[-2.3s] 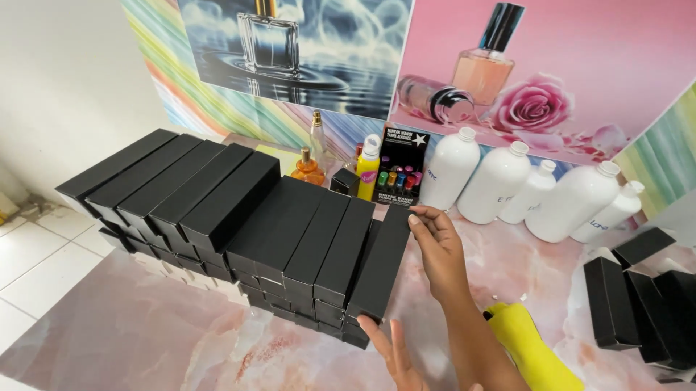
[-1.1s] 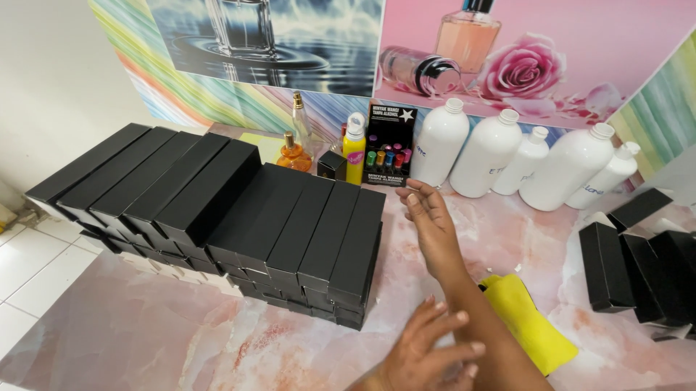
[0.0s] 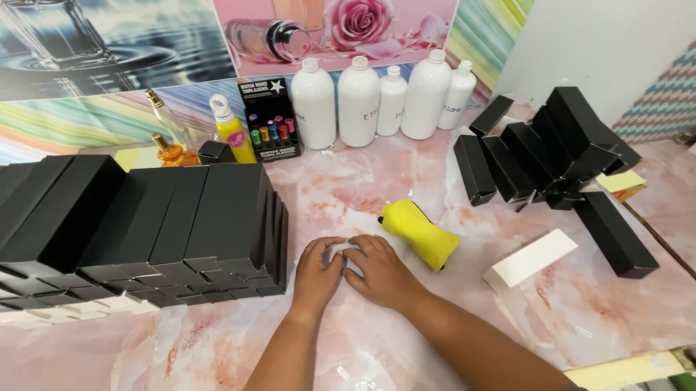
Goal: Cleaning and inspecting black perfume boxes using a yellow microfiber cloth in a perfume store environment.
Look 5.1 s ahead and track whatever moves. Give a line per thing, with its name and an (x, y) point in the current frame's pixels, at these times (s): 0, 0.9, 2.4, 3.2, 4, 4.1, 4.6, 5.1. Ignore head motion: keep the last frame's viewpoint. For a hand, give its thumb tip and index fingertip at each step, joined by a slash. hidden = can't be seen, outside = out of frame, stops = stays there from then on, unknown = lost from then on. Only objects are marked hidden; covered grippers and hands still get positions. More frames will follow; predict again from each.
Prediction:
long black perfume box: (474, 168) (474, 164) (454, 217) (437, 247) (402, 231) (410, 226) (370, 237) (386, 254)
long black perfume box: (505, 168) (503, 159) (480, 179) (462, 224) (467, 236) stops
long black perfume box: (531, 157) (531, 133) (513, 149) (489, 217) (494, 232) stops
yellow microfiber cloth: (420, 234) (420, 234) (420, 234) (404, 232) (371, 219) (381, 216) stops
long white box: (531, 260) (531, 260) (531, 260) (544, 273) (551, 267) stops
left hand: (339, 256)/(345, 242) (489, 192)/(469, 166) (513, 229)/(509, 203) (491, 272)/(487, 256) (421, 231)/(383, 213) (419, 226)/(390, 212) (325, 235)/(287, 226) (330, 250)/(334, 236)
right hand: (344, 272)/(344, 256) (505, 158)/(514, 135) (487, 168)/(496, 141) (456, 218)/(468, 205) (403, 297)/(408, 237) (407, 299)/(409, 239) (410, 255)/(409, 238) (435, 236)/(420, 230)

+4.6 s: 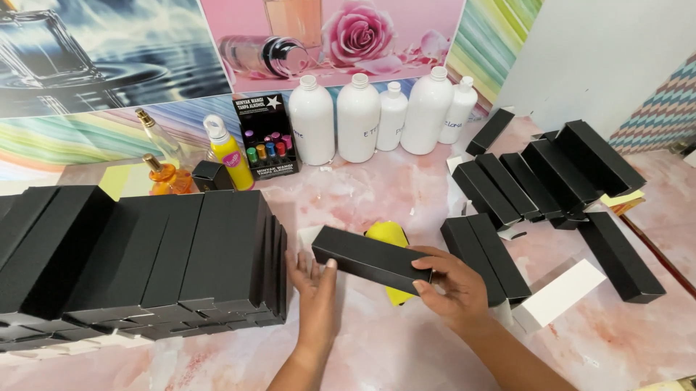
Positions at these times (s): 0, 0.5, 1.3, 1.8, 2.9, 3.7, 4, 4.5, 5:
long black perfume box: (373, 260) (388, 273) (383, 283) (378, 272) (376, 293) (382, 296) (382, 300) stops
left hand: (328, 263)/(287, 251) (332, 276)/(336, 260) (347, 282)/(349, 274) (343, 265)/(350, 264) (357, 293)/(350, 294) (357, 298)/(349, 287) (364, 311)/(348, 282) (357, 298)/(348, 275) (367, 311)/(360, 296)
right hand: (416, 285)/(416, 268) (441, 262)/(424, 255) (433, 271)/(407, 257) (411, 259)/(408, 254) (392, 283)/(393, 271) (412, 290)/(409, 268) (407, 308)/(409, 280) (411, 303)/(414, 280) (411, 300)/(405, 289)

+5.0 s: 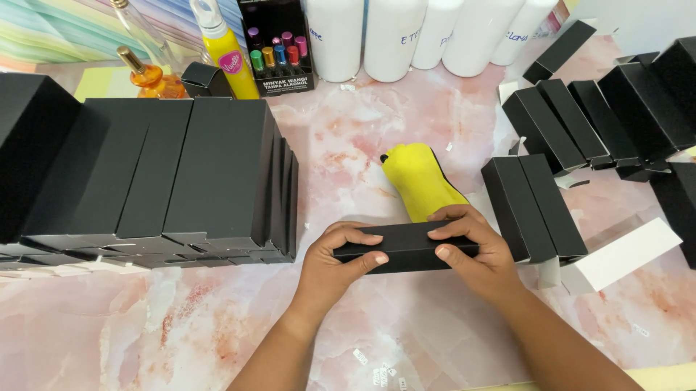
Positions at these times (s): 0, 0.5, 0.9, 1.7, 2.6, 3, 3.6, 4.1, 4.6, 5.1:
long black perfume box: (405, 248) (410, 242) (410, 248) (409, 246) (430, 238) (446, 232) (454, 228) (432, 247) (433, 237) (432, 238)
left hand: (386, 256)/(378, 238) (368, 236)/(369, 227) (390, 258)/(386, 241) (389, 259)/(384, 241) (381, 249)/(391, 229) (410, 296)/(426, 245) (414, 279)/(428, 248) (403, 265)/(402, 262) (393, 263)/(384, 266) (397, 271)/(387, 269)
right hand: (439, 247)/(433, 235) (434, 253)/(451, 214) (438, 251)/(438, 240) (431, 254)/(431, 240) (470, 221)/(474, 201) (500, 204)/(499, 183) (459, 242)/(494, 206) (429, 274)/(444, 249) (428, 262)/(450, 230) (435, 261)/(451, 229)

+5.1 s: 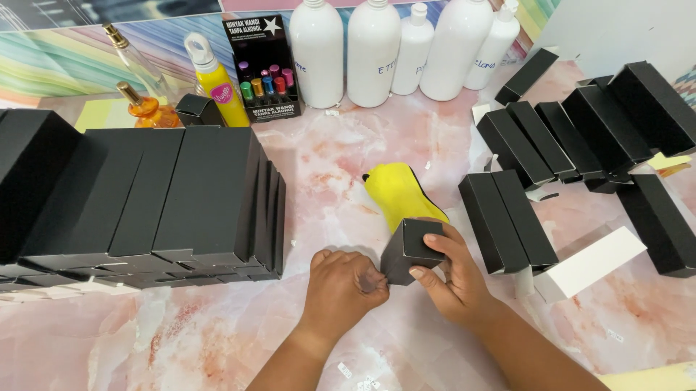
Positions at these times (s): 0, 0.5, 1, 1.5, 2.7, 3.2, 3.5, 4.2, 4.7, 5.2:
long black perfume box: (412, 251) (408, 261) (413, 257) (414, 259) (411, 267) (411, 266) stops
left hand: (382, 285)/(372, 283) (384, 270)/(382, 268) (379, 278)/(383, 261) (384, 281)/(390, 241) (382, 280)/(378, 277) (374, 292)/(368, 291) (374, 295)/(373, 291) (375, 275)/(384, 259) (383, 274)/(381, 272) (377, 284)/(369, 284)
right hand: (416, 273)/(427, 242) (404, 290)/(430, 246) (409, 284)/(435, 253) (427, 280)/(436, 248) (412, 295)/(421, 260) (416, 292)/(429, 257) (421, 287)/(428, 254) (414, 286)/(435, 245) (417, 288)/(419, 265) (419, 281)/(423, 257)

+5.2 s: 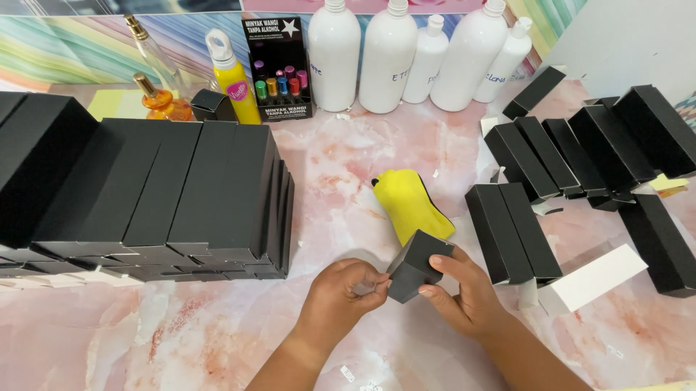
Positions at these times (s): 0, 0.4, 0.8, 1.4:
left hand: (384, 288)/(376, 288) (380, 288)/(370, 286) (375, 292)/(371, 296) (380, 279)/(389, 268)
right hand: (427, 287)/(433, 264) (426, 285)/(433, 261) (428, 285)/(433, 261) (427, 288)/(445, 248)

